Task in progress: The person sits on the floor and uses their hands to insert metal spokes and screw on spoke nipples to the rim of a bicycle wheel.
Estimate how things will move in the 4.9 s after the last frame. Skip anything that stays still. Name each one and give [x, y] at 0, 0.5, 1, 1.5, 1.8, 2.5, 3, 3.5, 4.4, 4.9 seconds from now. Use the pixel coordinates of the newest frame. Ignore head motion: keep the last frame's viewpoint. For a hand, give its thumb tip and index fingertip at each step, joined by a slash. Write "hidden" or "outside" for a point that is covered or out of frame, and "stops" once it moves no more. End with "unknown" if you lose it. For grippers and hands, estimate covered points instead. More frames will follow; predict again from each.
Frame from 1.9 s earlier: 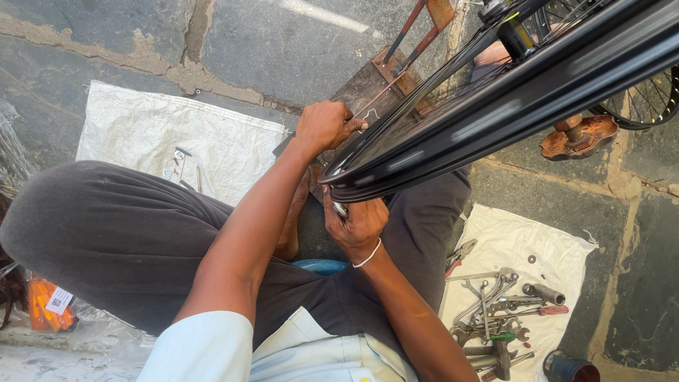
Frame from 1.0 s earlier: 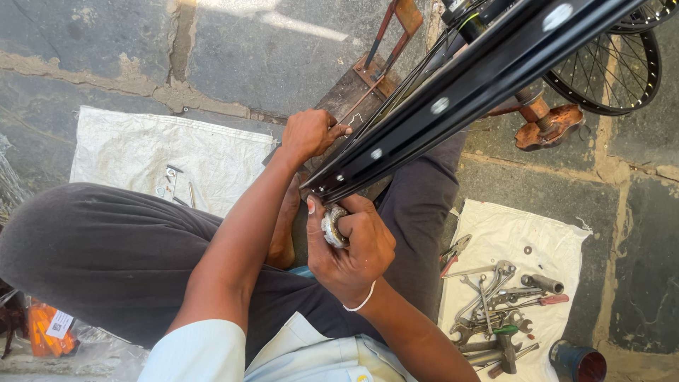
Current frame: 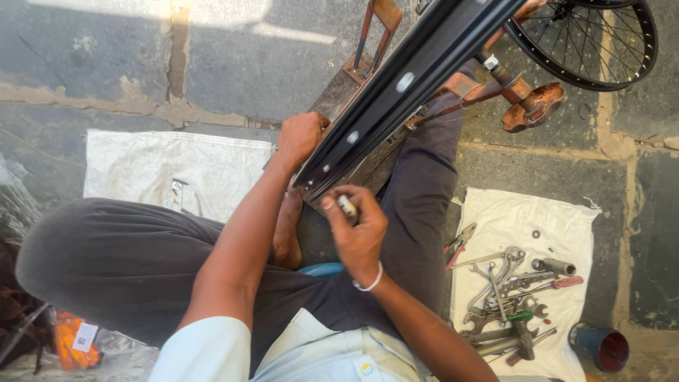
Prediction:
black spoked bicycle wheel: [408, 80] [416, 55] [471, 22] [493, 28] [508, 32] [477, 24] [473, 23] [477, 23] [363, 103] [317, 108]
round metal spoke wrench: [347, 207] [356, 145] [361, 80] [376, 83] [423, 4] [358, 79] [362, 85] [362, 79] [501, 111] [349, 160]
left hand: [335, 128]/[328, 129] [215, 3]/outside [321, 90]/[324, 79] [333, 69]/[343, 85] [367, 5]/outside [331, 71]/[329, 74] [326, 78]/[325, 84] [332, 80]/[333, 77] [247, 108]/[310, 120] [228, 158]/[237, 159]
right hand: [328, 201]/[336, 201] [349, 165]/[361, 127] [338, 97]/[369, 68] [357, 110]/[391, 72] [419, 41]/[427, 28] [351, 120]/[359, 42] [351, 124]/[335, 70] [345, 114]/[360, 55] [499, 134]/[493, 132] [345, 172]/[350, 162]

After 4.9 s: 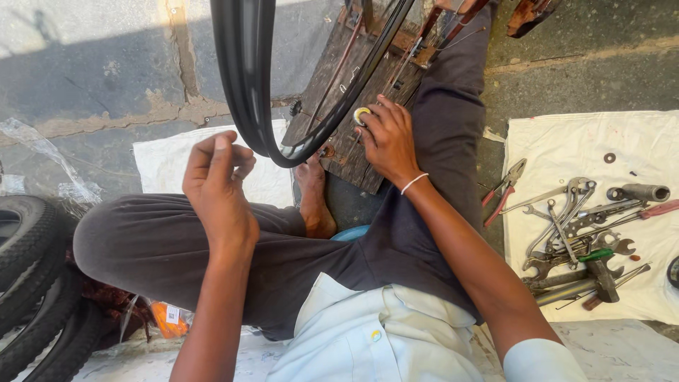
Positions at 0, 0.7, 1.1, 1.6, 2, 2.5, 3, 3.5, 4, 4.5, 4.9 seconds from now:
black spoked bicycle wheel: [297, 66] [301, 77] [295, 77] [296, 79] [330, 80] [285, 75] [297, 62] outside outside outside [327, 54]
round metal spoke wrench: [362, 116] [360, 113] [360, 114] [360, 114] [358, 113] [357, 114] [356, 120] [290, 84] outside outside [397, 103]
left hand: [220, 138]/[232, 138] [277, 148]/[281, 150] [318, 161]/[300, 139] [310, 158]/[295, 144] [242, 38]/[209, 36] [309, 155]/[288, 140] [286, 170]/[265, 146] [298, 123]/[235, 47] [296, 24]/outside unknown
right hand: [360, 130]/[363, 118] [356, 123]/[359, 112] [356, 125]/[359, 114] [356, 125]/[359, 114] [355, 124]/[358, 113] [354, 125]/[357, 115] [352, 132]/[356, 118] [300, 110]/[266, 45] outside outside [392, 112]/[398, 104]

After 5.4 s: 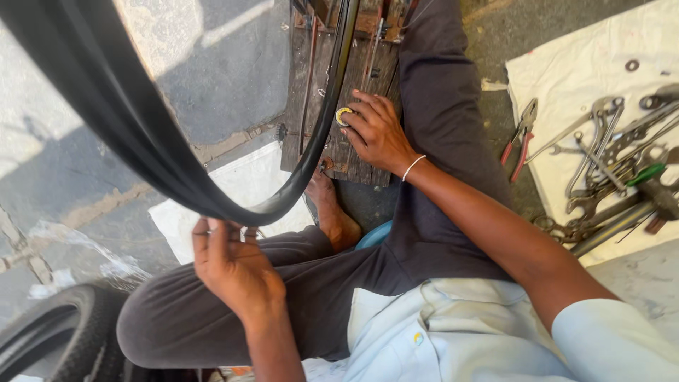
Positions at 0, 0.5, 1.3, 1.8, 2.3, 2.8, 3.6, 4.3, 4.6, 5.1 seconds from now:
black spoked bicycle wheel: [212, 95] [197, 124] [193, 137] [194, 145] [197, 144] [195, 117] [197, 143] outside outside outside
round metal spoke wrench: [344, 116] [345, 120] [345, 120] [345, 120] [344, 120] [343, 120] [344, 120] [212, 109] [203, 85] [194, 79]
left hand: [214, 216]/[213, 209] [250, 215]/[252, 202] [274, 214]/[262, 198] [303, 206]/[283, 190] [294, 207]/[274, 193] [163, 162]/[116, 151] [298, 204]/[277, 191] [244, 184]/[148, 128] [230, 156]/[164, 107] [222, 154]/[177, 101]
right hand: [345, 131]/[344, 117] [346, 134]/[345, 122] [346, 135]/[345, 121] [345, 135]/[344, 123] [345, 135]/[344, 123] [345, 134]/[343, 122] [345, 135]/[343, 122] [258, 157]/[186, 84] [213, 115]/[180, 61] [210, 125]/[184, 58]

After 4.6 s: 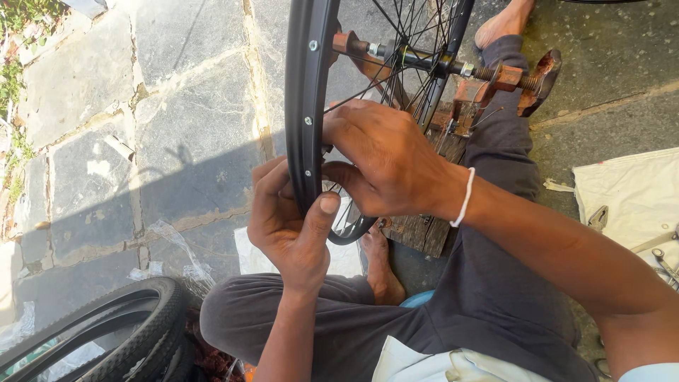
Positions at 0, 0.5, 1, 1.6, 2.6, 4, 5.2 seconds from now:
black spoked bicycle wheel: [377, 85] [377, 85] [349, 163] [379, 146] [461, 95] [427, 108] [382, 131]
round metal spoke wrench: [327, 152] [327, 149] [409, 186] [450, 205] [447, 204] [386, 241] [360, 258]
left hand: [332, 194]/[303, 160] [330, 192]/[312, 158] [273, 183]/[305, 148] [366, 142]/[370, 149] [398, 162]/[383, 176] [397, 162]/[384, 177] [385, 169]/[378, 175]
right hand: [326, 169]/[321, 138] [325, 174]/[328, 138] [447, 99]/[453, 95] [448, 209]/[453, 207] [443, 208]/[448, 207] [370, 233]/[372, 227] [341, 247]/[364, 257]

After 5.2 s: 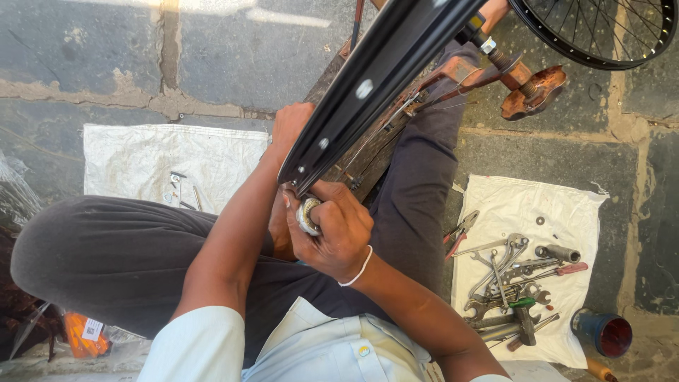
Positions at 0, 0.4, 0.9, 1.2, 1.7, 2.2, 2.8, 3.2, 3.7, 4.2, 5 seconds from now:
black spoked bicycle wheel: [387, 80] [386, 79] [382, 80] [380, 76] [392, 51] [480, 12] [506, 3] [501, 0] outside outside [499, 7]
round metal spoke wrench: [309, 216] [320, 190] [318, 191] [325, 205] [344, 154] [356, 82] [470, 15] [418, 34] [405, 38] [388, 37] [381, 33]
left hand: [323, 118]/[312, 122] [323, 119]/[312, 123] [325, 118]/[312, 121] [324, 120]/[310, 123] outside [320, 91]/[319, 79] [363, 5]/[358, 17] [352, 27]/[346, 20] [349, 24]/[350, 10] [342, 43]/[349, 36] [362, 39]/[361, 27]
right hand: [287, 198]/[316, 218] [309, 184]/[323, 185] [306, 179]/[321, 182] [311, 210]/[325, 212] [343, 177]/[354, 144] [344, 123]/[353, 70] [439, 59]/[461, 37] [377, 68]/[435, 13] [375, 88]/[417, 3] [366, 92]/[356, 16] [351, 41]/[396, 2]

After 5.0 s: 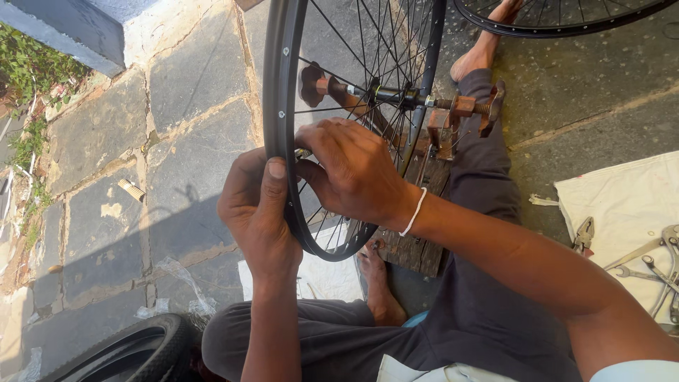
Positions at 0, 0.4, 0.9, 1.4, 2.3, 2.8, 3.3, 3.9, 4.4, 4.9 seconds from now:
black spoked bicycle wheel: [359, 104] [358, 105] [359, 104] [348, 122] [329, 196] [326, 200] [318, 210] [314, 213] stops
round metal spoke wrench: [302, 153] [350, 103] [300, 148] [314, 206] [440, 238] [403, 208] stops
left hand: [277, 168]/[285, 159] [275, 111]/[290, 114] [249, 148]/[295, 156] [287, 192]/[312, 188] [240, 243]/[259, 236] [317, 252]/[320, 246] [328, 249]/[335, 249] [331, 250]/[339, 252] [368, 257]/[342, 236] [356, 258]/[343, 246]
right hand: [292, 163]/[297, 138] [300, 109]/[288, 104] [297, 164]/[293, 149] [315, 217]/[309, 194] [448, 236]/[440, 240] [402, 218]/[402, 208] stops

